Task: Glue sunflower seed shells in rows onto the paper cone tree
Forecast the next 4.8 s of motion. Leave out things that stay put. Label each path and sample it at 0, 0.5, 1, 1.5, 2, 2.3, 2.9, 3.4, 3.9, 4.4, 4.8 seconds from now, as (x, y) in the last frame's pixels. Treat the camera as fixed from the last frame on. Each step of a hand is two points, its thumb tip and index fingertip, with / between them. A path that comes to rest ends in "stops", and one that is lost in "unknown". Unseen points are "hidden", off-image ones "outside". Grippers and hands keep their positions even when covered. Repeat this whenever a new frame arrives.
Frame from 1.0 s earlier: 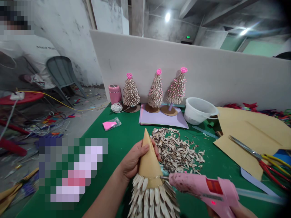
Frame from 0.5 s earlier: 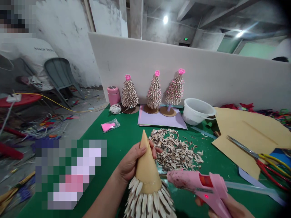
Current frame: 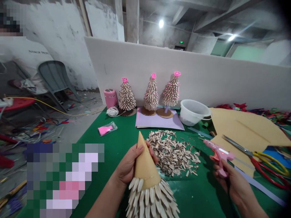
sunflower seed shell: hidden hidden hidden hidden hidden hidden (180, 146) (178, 150) (162, 180) (161, 181) (160, 182)
left hand: (144, 146)/(148, 146) (144, 144)/(147, 144) (147, 144)/(148, 144) (148, 145)/(149, 144) (149, 146)/(151, 145) (148, 146)/(150, 145) (150, 147)/(152, 146) (149, 147)/(151, 147) (150, 146)/(149, 146) (152, 147)/(151, 147) (153, 147)/(151, 147)

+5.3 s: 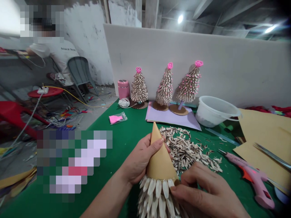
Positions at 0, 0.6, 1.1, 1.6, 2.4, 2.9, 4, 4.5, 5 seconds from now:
paper cone tree partly covered with shells: (161, 174) (161, 174) (161, 174) (161, 175) (159, 169) (158, 167) (159, 169) (159, 169) (161, 174)
sunflower seed shell: (171, 184) (171, 184) (171, 184) (169, 185) (157, 177) (157, 174) (160, 176) (160, 176) (162, 179)
sunflower seed shell: hidden hidden hidden hidden hidden hidden (180, 148) (182, 147) (183, 154)
left hand: (165, 140)/(163, 141) (165, 140)/(163, 140) (165, 140)/(163, 140) (162, 139)/(162, 139) (158, 137)/(161, 138) (157, 137)/(160, 138) (158, 138)/(161, 139) stops
right hand: (178, 195)/(172, 193) (178, 196)/(170, 195) (177, 196)/(170, 194) (214, 160)/(212, 150) (185, 155)/(181, 144) (173, 143)/(173, 140) (182, 148)/(179, 147) (183, 148)/(180, 146) (184, 156)/(183, 153)

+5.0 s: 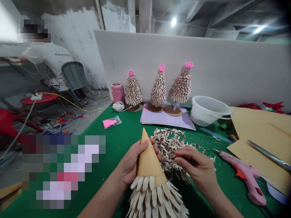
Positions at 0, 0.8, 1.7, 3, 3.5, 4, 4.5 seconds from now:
sunflower seed shell: (152, 183) (155, 190) (155, 192) (155, 192) (155, 192) (154, 192) (145, 187)
sunflower seed shell: (174, 157) (162, 183) (161, 187) (160, 187) (160, 187) (161, 191) (151, 186)
right hand: (175, 159)/(173, 155) (173, 194)/(165, 189) (168, 201)/(160, 200) (165, 200)/(159, 197) (165, 200)/(160, 196) (191, 183)/(182, 172) (190, 140)/(190, 138)

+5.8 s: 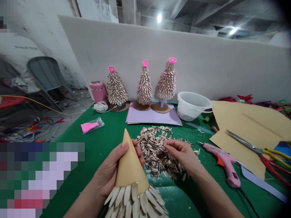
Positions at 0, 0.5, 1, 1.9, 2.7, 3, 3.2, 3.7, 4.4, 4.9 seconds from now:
paper cone tree partly covered with shells: (132, 182) (132, 182) (132, 182) (130, 182) (128, 187) stops
sunflower seed shell: (127, 195) (128, 194) (128, 194) (127, 190) (127, 203) (128, 202) (128, 202) (127, 203) stops
sunflower seed shell: (135, 192) (135, 192) (135, 191) (134, 185) (136, 199) (136, 199) (136, 199) (135, 200) stops
sunflower seed shell: (164, 148) (165, 140) (169, 141) (163, 146) (144, 188) (141, 189) (140, 191) (139, 193) stops
right hand: (165, 145)/(162, 145) (167, 144)/(166, 144) (169, 141)/(167, 141) (164, 147)/(162, 143) (155, 195)/(146, 197) (153, 202)/(143, 201) (150, 204)/(141, 202) (148, 207)/(139, 205) (147, 206)/(140, 206) (145, 206)/(140, 205)

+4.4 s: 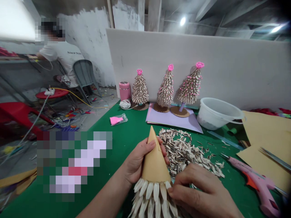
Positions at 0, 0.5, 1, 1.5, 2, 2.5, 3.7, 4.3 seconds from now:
paper cone tree partly covered with shells: (156, 178) (156, 178) (156, 179) (156, 178) (156, 178) (156, 178) (158, 193) (164, 195)
sunflower seed shell: (156, 191) (156, 191) (156, 191) (157, 191) (157, 192) (157, 192) (151, 212) (151, 199)
sunflower seed shell: (163, 191) (163, 191) (163, 191) (163, 191) (164, 191) (164, 191) (160, 214) (156, 202)
sunflower seed shell: (168, 185) (168, 185) (168, 185) (168, 185) (169, 185) (169, 185) (169, 213) (164, 203)
left hand: (156, 142)/(161, 143) (156, 142)/(161, 144) (157, 142)/(161, 144) (157, 142)/(161, 143) (157, 143)/(161, 144) (156, 142)/(161, 144) (159, 147)/(169, 154) (165, 146)/(172, 152)
right hand: (176, 198)/(170, 196) (175, 197)/(168, 195) (177, 197)/(170, 196) (176, 197)/(170, 196) (176, 196)/(169, 196) (175, 198)/(168, 195) (158, 134)/(148, 140) (162, 135)/(158, 141)

